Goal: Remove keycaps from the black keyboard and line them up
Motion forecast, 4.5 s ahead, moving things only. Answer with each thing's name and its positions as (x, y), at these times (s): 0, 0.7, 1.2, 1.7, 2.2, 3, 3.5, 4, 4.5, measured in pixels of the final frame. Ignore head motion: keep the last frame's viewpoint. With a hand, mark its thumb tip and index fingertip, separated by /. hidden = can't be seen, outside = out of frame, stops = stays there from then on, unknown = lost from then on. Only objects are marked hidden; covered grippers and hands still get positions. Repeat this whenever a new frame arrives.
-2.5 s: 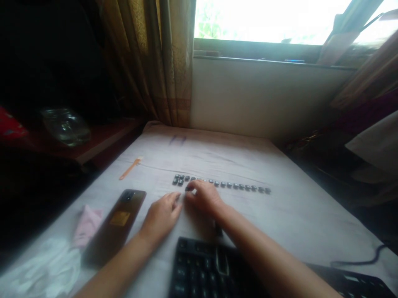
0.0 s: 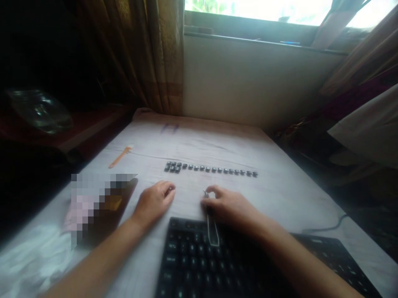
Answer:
wire keycap puller: (210, 212) (223, 195) (211, 207) (212, 210) (209, 213) (201, 224) (202, 220) (206, 217) (215, 206)
left hand: (171, 192)/(174, 191) (172, 192)/(175, 191) (173, 192)/(175, 191) (180, 197)/(179, 196) (181, 198)/(179, 197) (180, 198)/(180, 198) (186, 202)/(184, 200) stops
right hand: (210, 213)/(203, 207) (216, 200)/(212, 200) (205, 214)/(204, 214) (205, 219)/(201, 218) (203, 223)/(201, 223) (199, 232)/(196, 235) (202, 226)/(198, 230) (204, 222)/(202, 226) (210, 213)/(208, 216)

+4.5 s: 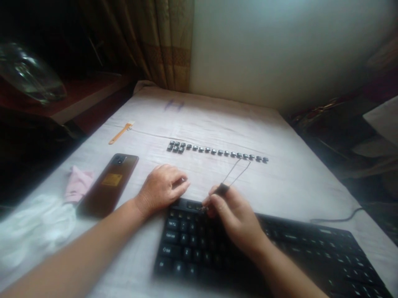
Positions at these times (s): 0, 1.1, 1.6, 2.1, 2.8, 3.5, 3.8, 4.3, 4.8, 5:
wire keycap puller: (222, 190) (224, 196) (223, 205) (211, 216) (205, 214) (199, 212) stops
black keycap: (203, 209) (202, 198) (201, 195) (194, 183) (194, 183) (195, 185) (195, 161) (187, 153) stops
left hand: (187, 184)/(186, 183) (200, 205)/(204, 202) (198, 201)/(202, 199) (195, 190)/(197, 185) (195, 190)/(196, 185) (194, 191)/(197, 186) (184, 171)/(184, 168) (178, 166)/(179, 168) stops
right hand: (213, 196)/(211, 199) (215, 200)/(210, 195) (215, 200)/(206, 196) (212, 202)/(199, 199) (208, 208)/(197, 211) (200, 189)/(197, 186) (200, 166)/(197, 162) (189, 154)/(188, 151) stops

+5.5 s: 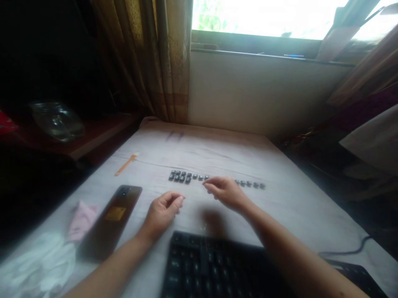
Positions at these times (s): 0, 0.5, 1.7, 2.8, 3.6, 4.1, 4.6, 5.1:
wire keycap puller: (204, 247) hidden (239, 217) (222, 234) (222, 242) (236, 223) (239, 219) (238, 225)
black keycap: hidden hidden hidden hidden hidden (219, 245) (217, 234) (213, 231)
left hand: (182, 199)/(183, 201) (185, 200)/(185, 202) (188, 204)/(188, 204) (193, 220)/(191, 229) (194, 221)/(193, 224) (193, 220)/(193, 224) (208, 239)/(208, 226) (209, 237)/(211, 227)
right hand: (206, 186)/(201, 188) (210, 240)/(199, 244) (226, 237)/(229, 230) (217, 244)/(216, 247) (213, 246)/(212, 254) (220, 228)/(219, 231) (224, 222)/(221, 225) (222, 225)/(219, 228)

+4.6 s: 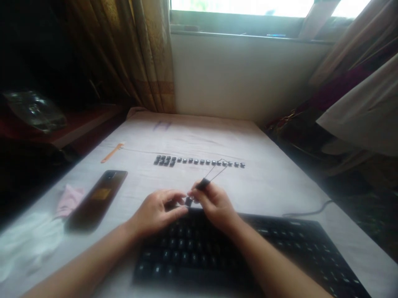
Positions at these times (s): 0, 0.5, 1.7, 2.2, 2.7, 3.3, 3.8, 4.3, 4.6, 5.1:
wire keycap puller: (203, 185) (201, 188) (186, 223) (182, 224) (179, 218) stops
black keycap: (188, 201) (187, 200) (177, 192) (178, 194) (183, 199) (188, 176) (178, 166) stops
left hand: (183, 208)/(185, 199) (183, 206)/(188, 199) (177, 197)/(179, 190) (177, 199)/(180, 192) (179, 204)/(185, 196) (170, 182)/(173, 183) (167, 180)/(171, 183) (167, 182)/(172, 185) (167, 181)/(171, 186) (170, 185)/(173, 188)
right hand: (195, 191)/(193, 195) (193, 194)/(190, 197) (189, 213)/(185, 219) (190, 212)/(189, 220) (187, 201)/(186, 199) (191, 181)/(190, 179) (181, 166)/(181, 164) (180, 166)/(180, 163) (180, 166)/(180, 163) (222, 176)/(218, 177)

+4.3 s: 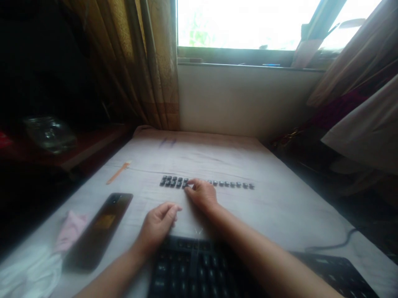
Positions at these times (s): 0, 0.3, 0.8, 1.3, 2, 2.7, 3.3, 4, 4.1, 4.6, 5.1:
wire keycap puller: (195, 253) (195, 253) (195, 253) (195, 253) (195, 253) (195, 253) (194, 257) (207, 231) (206, 232) (196, 248) (196, 251)
left hand: (176, 209)/(180, 211) (176, 208)/(179, 212) (179, 213)/(181, 215) (182, 215)/(185, 219) (176, 221)/(177, 224) (186, 221)/(184, 223) (195, 211)/(193, 221) (182, 218)/(182, 222) stops
right hand: (188, 188)/(187, 184) (188, 188)/(187, 184) (234, 201)/(229, 202) (318, 209)/(310, 211) (310, 206)/(305, 210) (258, 224)/(251, 220) (191, 241)/(182, 233) (197, 236)/(198, 243) (197, 238)/(197, 244) (191, 253)/(187, 260) (191, 255)/(189, 261)

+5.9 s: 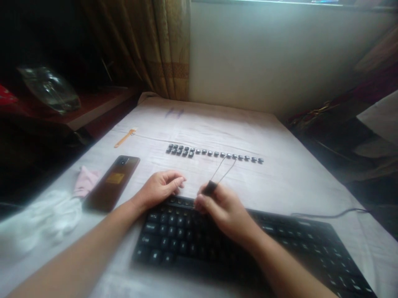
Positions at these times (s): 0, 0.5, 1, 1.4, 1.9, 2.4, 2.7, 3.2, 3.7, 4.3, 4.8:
wire keycap puller: (210, 189) (224, 178) (245, 189) (245, 201) (249, 203) (255, 207) (255, 207) (255, 207) (255, 207) hidden hidden
black keycap: hidden (200, 231) (200, 219) (201, 209) (196, 189) (197, 190) (199, 190) (199, 188) (204, 162) (198, 156) (197, 157)
left hand: (184, 180)/(184, 184) (187, 189)/(188, 187) (197, 238)/(198, 234) (200, 211)/(201, 212) (192, 193)/(194, 185) (191, 193)/(196, 178) (195, 192)/(199, 190) (200, 189)/(197, 188) (178, 167)/(177, 171) (166, 162)/(168, 168) (166, 163)/(168, 169)
right hand: (200, 197)/(199, 202) (214, 182)/(211, 182) (245, 188)/(236, 188) (251, 196)/(240, 195) (206, 196)/(201, 188) (204, 195)/(197, 189) (201, 193)/(203, 196) (203, 187)/(202, 190) (206, 168)/(204, 164) (198, 158)/(197, 154) (199, 158)/(197, 154)

